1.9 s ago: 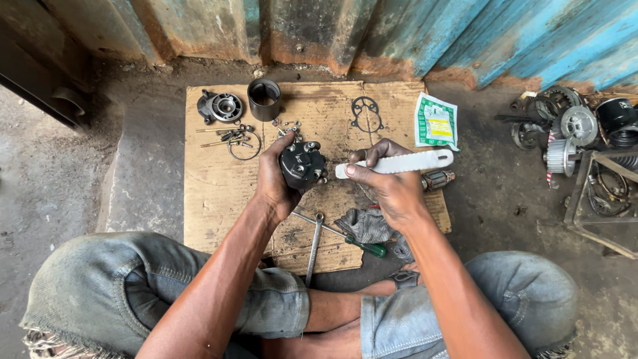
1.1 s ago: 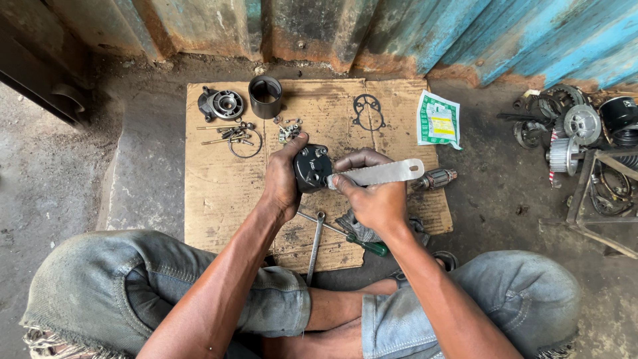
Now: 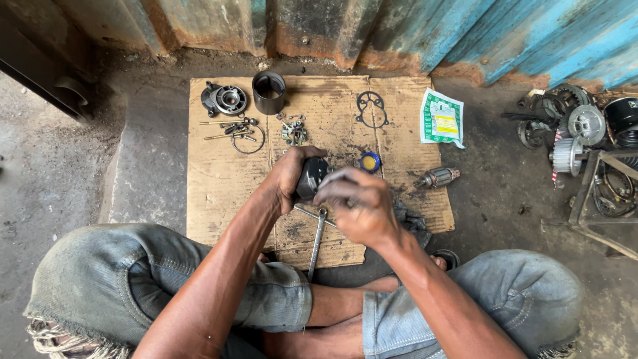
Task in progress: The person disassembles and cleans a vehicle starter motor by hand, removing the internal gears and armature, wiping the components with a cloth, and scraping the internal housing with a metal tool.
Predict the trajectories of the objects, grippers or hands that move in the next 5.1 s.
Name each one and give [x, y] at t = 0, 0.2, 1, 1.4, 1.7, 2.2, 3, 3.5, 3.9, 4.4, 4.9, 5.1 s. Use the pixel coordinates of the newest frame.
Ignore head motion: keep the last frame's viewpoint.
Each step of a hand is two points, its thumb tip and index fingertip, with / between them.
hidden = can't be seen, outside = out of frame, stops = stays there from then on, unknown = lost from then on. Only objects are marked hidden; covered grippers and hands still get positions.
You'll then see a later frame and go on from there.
black round starter motor end cap: [313, 177] [316, 173] [308, 162] [305, 155] [310, 145] [314, 167] [308, 165] [310, 167] [307, 166] [301, 162] [307, 166] [311, 168]
flat metal scraper blade: [344, 191] [368, 187] [393, 164] [402, 154] [395, 156] [351, 188] [361, 195] [360, 191] [350, 191] [378, 178] [349, 196] [346, 207]
left hand: [316, 150]/[328, 154] [313, 147]/[323, 148] [298, 127]/[317, 139] [272, 123]/[312, 143] [285, 125]/[326, 149] [302, 135]/[325, 145] [300, 139]/[318, 142] [304, 145]/[319, 140] [301, 146]/[316, 140] [281, 141]/[313, 135] [289, 145]/[322, 140] [297, 145]/[327, 143]
right hand: [337, 195]/[326, 197] [338, 184]/[331, 185] [354, 183]/[356, 161] [362, 160]/[363, 149] [354, 162]/[358, 149] [334, 175]/[330, 169] [330, 181]/[334, 178] [333, 178]/[335, 177] [328, 179]/[334, 175] [347, 174]/[353, 166] [327, 190]/[326, 183] [334, 196]/[321, 190]

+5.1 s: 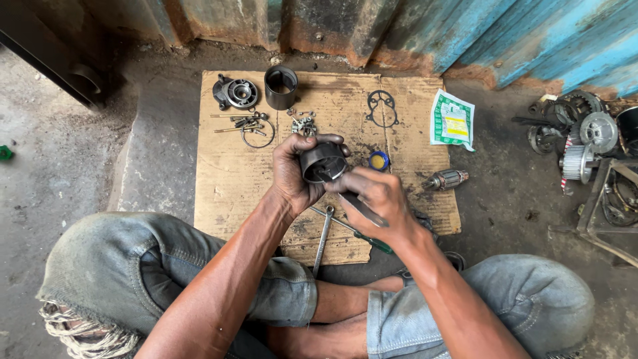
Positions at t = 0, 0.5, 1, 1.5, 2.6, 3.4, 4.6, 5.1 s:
flat metal scraper blade: [357, 203] [364, 204] [379, 199] [375, 186] [370, 188] [370, 188] [367, 184] [360, 196]
left hand: [310, 139]/[340, 138] [314, 144]/[343, 145] [303, 137]/[332, 132] [310, 142]/[337, 136] [310, 141]/[334, 134] [312, 146]/[335, 137] [304, 145]/[327, 135] [304, 145]/[326, 135]
right hand: [346, 192]/[333, 185] [348, 197]/[337, 191] [344, 189]/[347, 187] [346, 177]/[352, 174] [344, 176]/[348, 177] stops

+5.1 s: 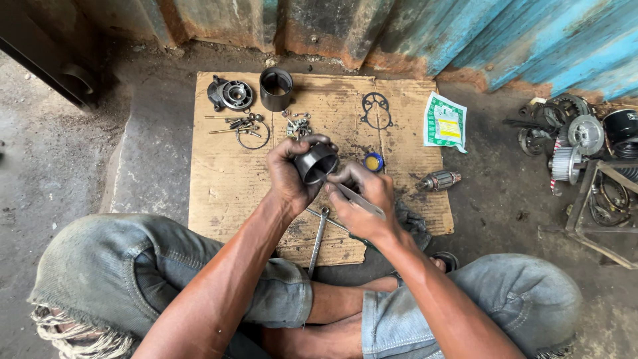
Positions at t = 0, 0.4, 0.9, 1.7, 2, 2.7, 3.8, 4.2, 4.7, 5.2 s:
black round starter motor end cap: [316, 164] [318, 165] [315, 162] [321, 166] [318, 161] [324, 168] [321, 166] [290, 149] [299, 156] [313, 168]
flat metal scraper blade: [355, 196] [355, 192] [361, 182] [359, 191] [358, 193] [367, 193] [365, 194] [339, 211] [294, 239] [294, 239]
dirty grey cloth: [410, 224] [410, 224] [410, 224] [410, 224] [410, 224] [410, 224] [410, 224] [410, 224] [372, 222] [338, 182]
left hand: [299, 146]/[321, 136] [304, 147]/[325, 139] [301, 147]/[322, 138] [310, 150]/[329, 141] [311, 150]/[329, 141] [311, 148]/[322, 140] [312, 152]/[323, 142] [276, 128]/[289, 122] [289, 134]/[299, 131] [314, 143]/[324, 151]
right hand: [336, 178]/[341, 176] [336, 179]/[340, 174] [334, 177]/[344, 173] [330, 181]/[349, 182] [329, 182]/[351, 183] [331, 181]/[350, 180] [329, 184]/[345, 182] [325, 225]/[330, 215] [384, 222]/[382, 209] [322, 207]/[317, 181]

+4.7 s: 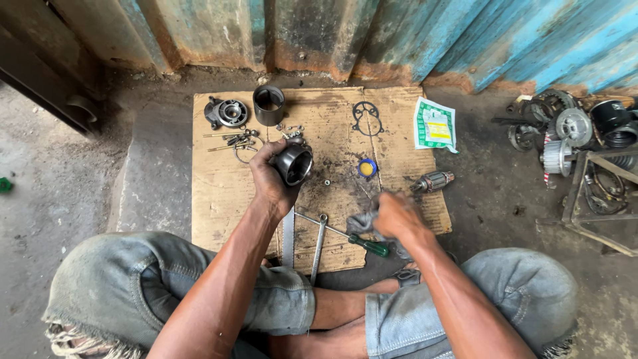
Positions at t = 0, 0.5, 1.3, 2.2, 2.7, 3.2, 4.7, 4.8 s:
black round starter motor end cap: [293, 164] [307, 174] [318, 179] [301, 178] [313, 178] [300, 165] [322, 177] [322, 177]
dirty grey cloth: [367, 222] [329, 185] [320, 198] [335, 186] [320, 188] [345, 181] [341, 196] [342, 202]
left hand: [282, 143]/[292, 140] [307, 150]/[317, 157] [314, 146]/[320, 157] [281, 140]/[321, 157] [308, 149]/[314, 166] [284, 134]/[310, 140] [344, 161]/[338, 170] [342, 163]/[337, 175]
right hand: [380, 222]/[378, 210] [319, 211]/[312, 186] [321, 182]/[319, 182] [328, 193]/[325, 177] [330, 213]/[318, 200] [363, 170]/[367, 160] [344, 177]/[341, 174] [347, 175]/[340, 180]

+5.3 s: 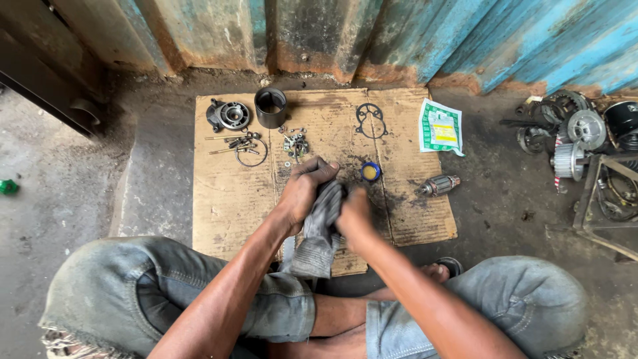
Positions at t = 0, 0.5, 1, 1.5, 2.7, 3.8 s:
black round starter motor end cap: [322, 181] [324, 180] [328, 185] [304, 177] [325, 182] [324, 184]
dirty grey cloth: [320, 227] [321, 230] [321, 225] [352, 213] [330, 218] [320, 231]
left hand: [337, 166]/[336, 180] [336, 172]/[335, 180] [336, 174]/[335, 181] [290, 141]/[313, 152] [332, 161]/[332, 172] [326, 159]/[334, 170]
right hand: [329, 198]/[335, 197] [336, 194]/[335, 199] [340, 192]/[339, 191] [354, 185]/[343, 193] [323, 194]/[326, 188] [323, 207]/[313, 209]

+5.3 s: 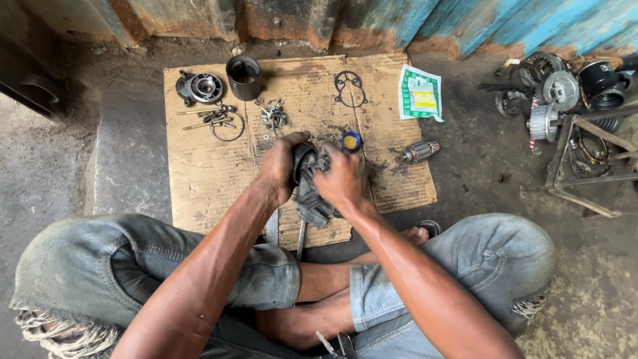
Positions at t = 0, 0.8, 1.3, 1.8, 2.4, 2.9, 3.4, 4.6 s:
black round starter motor end cap: [303, 163] [296, 157] [272, 135] [256, 90] [252, 57] [239, 83] [234, 79] [234, 79]
dirty grey cloth: [313, 191] [302, 194] [336, 198] [398, 170] [380, 194] [380, 199] [317, 162] [254, 128]
starter motor armature: [419, 152] [419, 152] [419, 152] [419, 152] [419, 152] [419, 152] [419, 152] [394, 130]
left hand: [303, 136]/[312, 140] [294, 136]/[305, 138] [255, 111]/[283, 115] [278, 101]/[264, 82] [269, 79]/[246, 37] [254, 93]/[231, 50] [325, 150]/[316, 142] [238, 82]/[270, 107]
right hand: [318, 166]/[321, 157] [304, 175]/[317, 170] [358, 191]/[351, 183] [380, 160]/[391, 136] [368, 188]/[371, 168] [364, 188]/[370, 166] [353, 153]/[352, 150] [407, 108]/[380, 103]

